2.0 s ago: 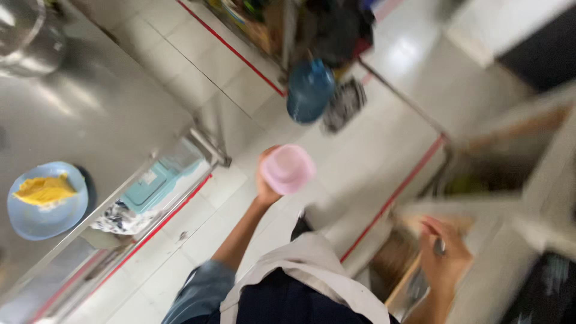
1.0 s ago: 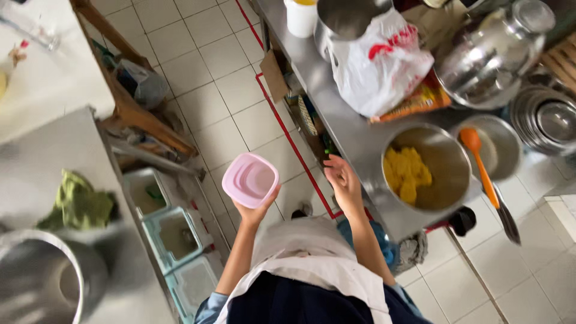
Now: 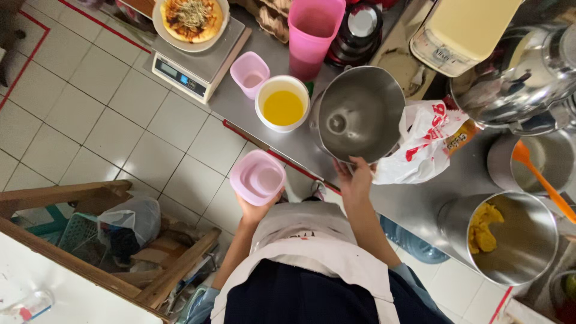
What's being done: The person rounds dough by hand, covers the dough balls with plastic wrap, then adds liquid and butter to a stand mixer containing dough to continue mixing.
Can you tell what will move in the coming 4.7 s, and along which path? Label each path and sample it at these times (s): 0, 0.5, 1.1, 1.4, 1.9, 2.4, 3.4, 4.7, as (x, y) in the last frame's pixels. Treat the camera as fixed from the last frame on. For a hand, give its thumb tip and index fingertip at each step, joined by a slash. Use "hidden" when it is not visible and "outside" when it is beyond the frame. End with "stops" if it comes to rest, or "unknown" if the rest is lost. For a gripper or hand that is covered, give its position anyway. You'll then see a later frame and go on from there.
tall pink plastic cup: (258, 178) (274, 179) (300, 194) (312, 238) outside outside outside outside
large blue water jug: (414, 243) (414, 243) (414, 243) (414, 243) (414, 243) (414, 243) (427, 229) (444, 250)
left hand: (282, 190)/(256, 165) (296, 192)/(276, 168) (320, 212)/(302, 188) (335, 250)/(313, 232) outside outside outside outside
right hand: (352, 158)/(355, 154) (353, 170)/(366, 161) (351, 177)/(352, 169) (370, 250)/(365, 240) (474, 273)/(471, 267) (519, 301)/(512, 286) (443, 240)/(448, 228) (475, 277)/(459, 257)

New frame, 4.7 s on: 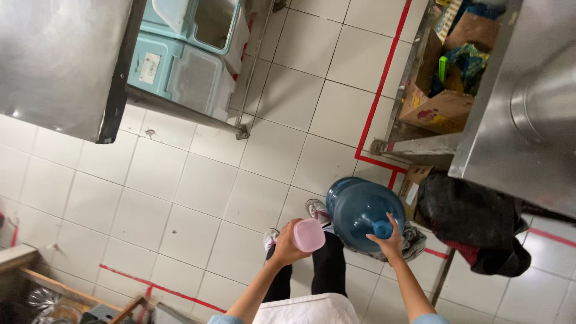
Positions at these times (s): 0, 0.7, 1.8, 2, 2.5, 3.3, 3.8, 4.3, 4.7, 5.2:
tall pink plastic cup: (308, 236) (276, 217) (236, 246) (237, 251) (240, 252) (267, 227) (267, 232) (235, 276) outside outside
large blue water jug: (365, 214) (344, 203) (290, 184) (286, 185) (281, 184) (301, 180) (341, 190) (355, 211) hidden hidden
left hand: (312, 249)/(304, 220) (286, 229)/(287, 207) (250, 244)/(240, 227) (251, 245)/(239, 230) (251, 246)/(239, 233) (280, 233)/(265, 215) (276, 241)/(255, 222) (253, 289)/(214, 259) outside outside
right hand: (366, 234)/(384, 210) (331, 231)/(334, 211) (259, 233)/(249, 228) (257, 236)/(249, 231) (256, 237)/(251, 232) (297, 222)/(287, 211) (335, 210)/(343, 195) (349, 211)/(380, 190) outside outside

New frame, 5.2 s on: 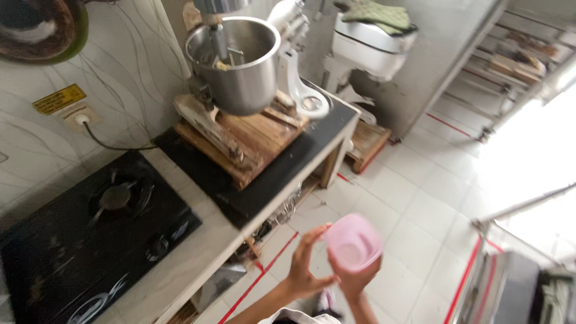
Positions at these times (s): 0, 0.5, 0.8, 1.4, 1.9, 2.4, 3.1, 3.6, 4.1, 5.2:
tall pink plastic cup: (354, 244) (312, 30) (291, 10) (284, 1) (286, 2) (285, 3) (250, 85) (201, 192) stops
left hand: (340, 275)/(320, 228) (267, 101)/(228, 85) (268, 87)/(218, 75) (269, 91)/(216, 90) (269, 93)/(215, 92) (267, 84)/(213, 86) (268, 111)/(236, 107) (202, 194)/(185, 219) (197, 199)/(182, 226) (198, 199)/(184, 237)
right hand: (331, 246)/(370, 231) (310, 61)/(330, 18) (294, 37)/(280, 3) (285, 26)/outside (286, 24)/outside (286, 24)/outside (286, 57)/(266, 30) unknown

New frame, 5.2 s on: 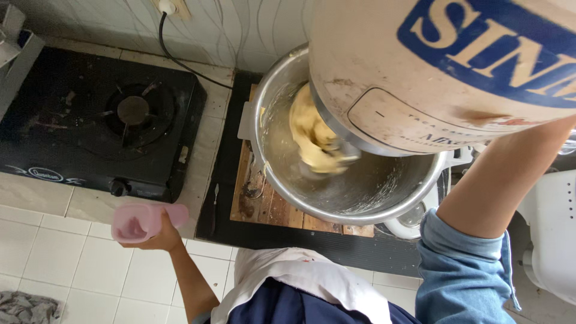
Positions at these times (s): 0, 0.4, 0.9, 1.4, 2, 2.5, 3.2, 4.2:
left hand: (161, 207)/(99, 240) (187, 219)/(117, 261) (345, 221)/(272, 171) (339, 218)/(302, 175) (343, 218)/(299, 171) (342, 219)/(311, 175) (341, 218)/(292, 174) (339, 220)/(276, 178)
right hand: (520, 49)/outside (531, 41)/outside (527, 32)/outside (521, 33)/outside (527, 29)/outside (531, 30)/outside (530, 47)/(556, 25) outside

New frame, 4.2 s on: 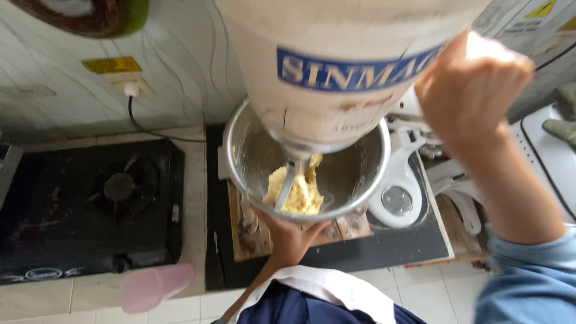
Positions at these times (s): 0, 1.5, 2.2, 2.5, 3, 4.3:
left hand: (328, 227)/(260, 207) outside outside outside outside outside

